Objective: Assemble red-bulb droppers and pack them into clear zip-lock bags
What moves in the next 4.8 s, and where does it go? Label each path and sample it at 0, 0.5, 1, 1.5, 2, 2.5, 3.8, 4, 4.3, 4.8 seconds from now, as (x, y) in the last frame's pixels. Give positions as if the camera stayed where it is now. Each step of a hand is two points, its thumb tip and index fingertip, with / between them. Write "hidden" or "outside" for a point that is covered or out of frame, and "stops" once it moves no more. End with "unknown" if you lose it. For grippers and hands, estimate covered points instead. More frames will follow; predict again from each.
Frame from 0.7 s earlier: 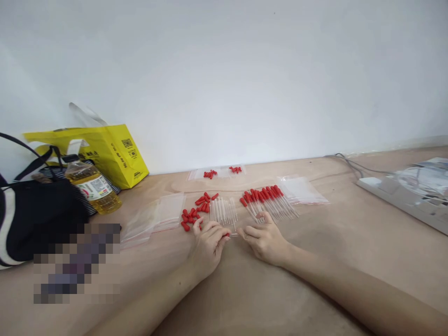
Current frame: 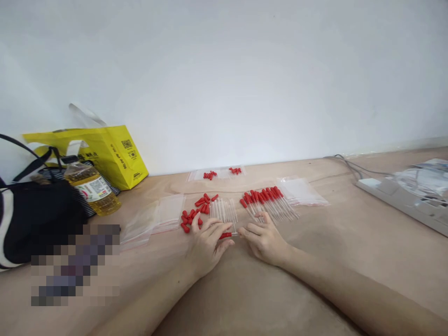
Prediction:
red rubber bulb: (225, 235) (228, 235) (227, 236) (227, 230) (239, 202) (241, 199) (236, 201) stops
clear glass dropper tube: (236, 234) (238, 234) (237, 235) (237, 230) (244, 208) hidden (245, 214) stops
red rubber bulb: hidden hidden hidden hidden hidden hidden (198, 191) (209, 209) (225, 226) (226, 227)
clear glass dropper tube: hidden hidden hidden hidden hidden hidden (254, 212) (251, 215) (241, 223) (238, 225)
left hand: (233, 237)/(234, 229) (233, 235)/(233, 238) (232, 236)/(234, 239) (227, 231)/(230, 227) (214, 224)/(214, 216) (188, 219)/(193, 214) (200, 194)/(204, 189) (213, 211)/(215, 208) (224, 230)/(220, 229) (225, 231)/(227, 224)
right hand: (248, 235)/(239, 233) (247, 234)/(241, 233) (248, 234)/(240, 235) (248, 232)/(244, 235) (248, 213)/(244, 212) (247, 206)/(245, 203) (251, 207)/(252, 211) (255, 217)/(251, 219) (260, 227)/(245, 222) (252, 231)/(241, 226)

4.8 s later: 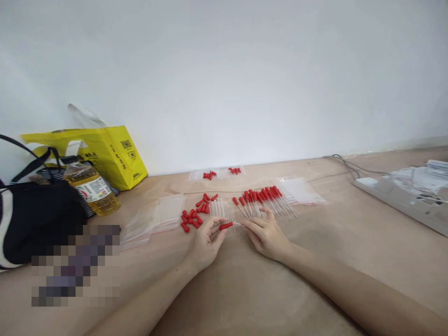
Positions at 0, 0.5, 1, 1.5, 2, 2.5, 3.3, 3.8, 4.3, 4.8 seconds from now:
red rubber bulb: (225, 226) (227, 231) (229, 235) (228, 236) (228, 238) (230, 221) (263, 197) hidden hidden hidden
clear glass dropper tube: (238, 224) (236, 231) (236, 234) (235, 235) (236, 236) (242, 222) hidden hidden hidden hidden
red rubber bulb: hidden hidden hidden hidden hidden hidden hidden hidden (213, 192) (223, 229)
left hand: (225, 231)/(227, 223) (228, 232)/(233, 231) (231, 236)/(233, 238) (231, 235)/(233, 239) (233, 237)/(234, 240) (227, 231)/(227, 222) (224, 231)/(226, 232) (206, 195)/(204, 197) (216, 191)/(212, 194) (220, 232)/(227, 228)
right hand: (251, 230)/(241, 226) (250, 233)/(238, 231) (248, 236)/(240, 234) (246, 236)/(237, 235) (246, 237)/(237, 236) (250, 226)/(244, 224) (261, 203)/(261, 202) (233, 210)/(235, 208) (229, 207)/(232, 209) (256, 221)/(240, 215)

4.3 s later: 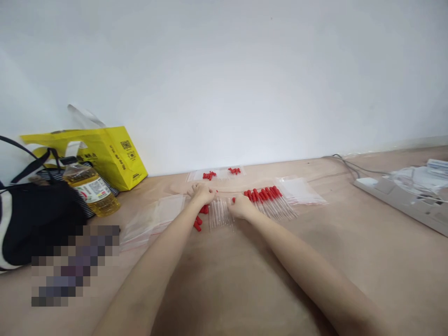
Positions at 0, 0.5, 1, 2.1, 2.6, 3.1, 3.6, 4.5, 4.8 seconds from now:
red rubber bulb: (212, 192) (223, 230) (224, 230) (225, 236) (226, 235) (224, 236) (223, 235) (267, 196) (266, 197)
clear glass dropper tube: hidden (235, 217) (233, 228) (233, 235) (233, 234) (233, 234) (233, 232) hidden hidden
left hand: (216, 191)/(211, 194) (220, 233)/(227, 229) (224, 230)/(227, 229) (227, 236)/(229, 239) (228, 236)/(230, 236) (228, 237)/(231, 238) (228, 236)/(229, 236) (222, 231)/(224, 223) (223, 232)/(224, 229)
right hand: (229, 207)/(232, 210) (256, 221)/(239, 215) (250, 230)/(237, 226) (247, 236)/(235, 235) (248, 234)/(237, 235) (251, 235)/(237, 235) (246, 233)/(235, 233) (268, 203)/(265, 203) (267, 202)/(267, 202)

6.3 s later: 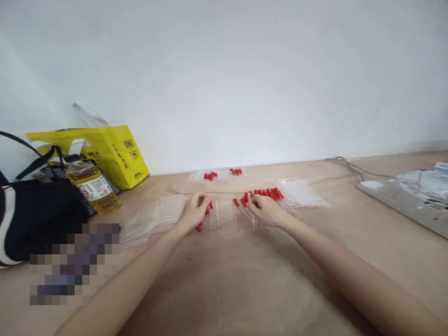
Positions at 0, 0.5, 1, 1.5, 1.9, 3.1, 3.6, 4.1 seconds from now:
red rubber bulb: (201, 199) (226, 230) (224, 231) (228, 235) (229, 239) (224, 235) (247, 197) (241, 199)
clear glass dropper tube: (250, 199) (239, 227) (236, 231) (236, 235) (236, 238) (238, 232) (257, 208) (246, 206)
left hand: (209, 197)/(209, 203) (228, 234)/(223, 233) (226, 234)/(226, 226) (228, 236)/(232, 236) (232, 240)/(233, 243) (228, 236)/(229, 234) (222, 236)/(224, 222) (222, 237)/(224, 226)
right hand: (249, 204)/(254, 213) (249, 229)/(243, 229) (245, 233)/(241, 234) (249, 237)/(240, 238) (248, 240)/(238, 238) (251, 231)/(244, 232) (260, 211)/(257, 210) (247, 212)/(248, 213)

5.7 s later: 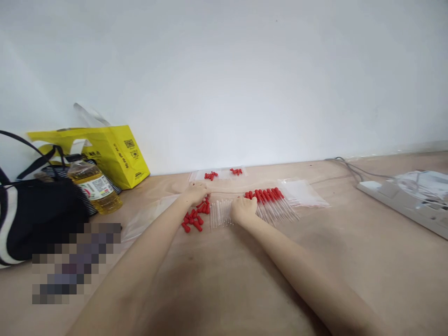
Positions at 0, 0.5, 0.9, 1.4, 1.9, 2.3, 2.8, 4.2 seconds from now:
red rubber bulb: (208, 196) (220, 220) (225, 231) (226, 231) (228, 236) (228, 239) (227, 231) (248, 196)
clear glass dropper tube: hidden (242, 210) (237, 227) (235, 232) (235, 236) (234, 238) (238, 230) (252, 205)
left hand: (204, 199)/(208, 200) (216, 223)/(222, 218) (226, 234)/(229, 232) (226, 232)/(229, 232) (229, 237)/(231, 239) (231, 238)/(233, 241) (229, 236)/(229, 230) (218, 230)/(217, 217)
right hand: (236, 208)/(235, 209) (255, 218)/(244, 213) (252, 229)/(241, 226) (247, 235)/(236, 233) (249, 237)/(238, 236) (247, 239)/(236, 238) (252, 232)/(239, 231) (248, 204)/(248, 203)

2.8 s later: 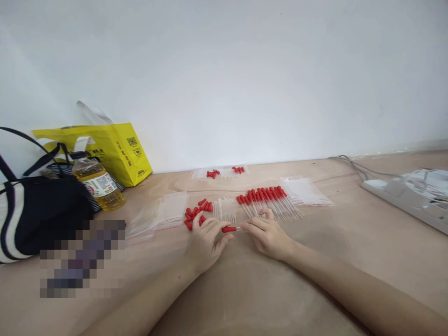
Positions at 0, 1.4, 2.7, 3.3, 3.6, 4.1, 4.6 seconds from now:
red rubber bulb: (229, 229) (250, 194) hidden hidden hidden hidden hidden
clear glass dropper tube: (240, 228) (254, 203) hidden hidden hidden hidden hidden
red rubber bulb: hidden hidden (206, 196) (229, 230) (229, 230) (228, 230) (229, 234)
clear glass dropper tube: hidden hidden hidden (244, 211) (241, 227) (235, 229) (236, 234)
left hand: (231, 234)/(231, 228) (220, 227)/(219, 215) (209, 199)/(209, 201) (229, 232)/(234, 232) (229, 232)/(233, 231) (229, 231)/(231, 232) (231, 234)/(233, 238)
right hand: (254, 230)/(241, 229) (250, 202)/(250, 201) (235, 200)/(238, 202) (250, 227)/(244, 219) (251, 228)/(242, 227) (250, 232)/(237, 229) (248, 235)/(238, 236)

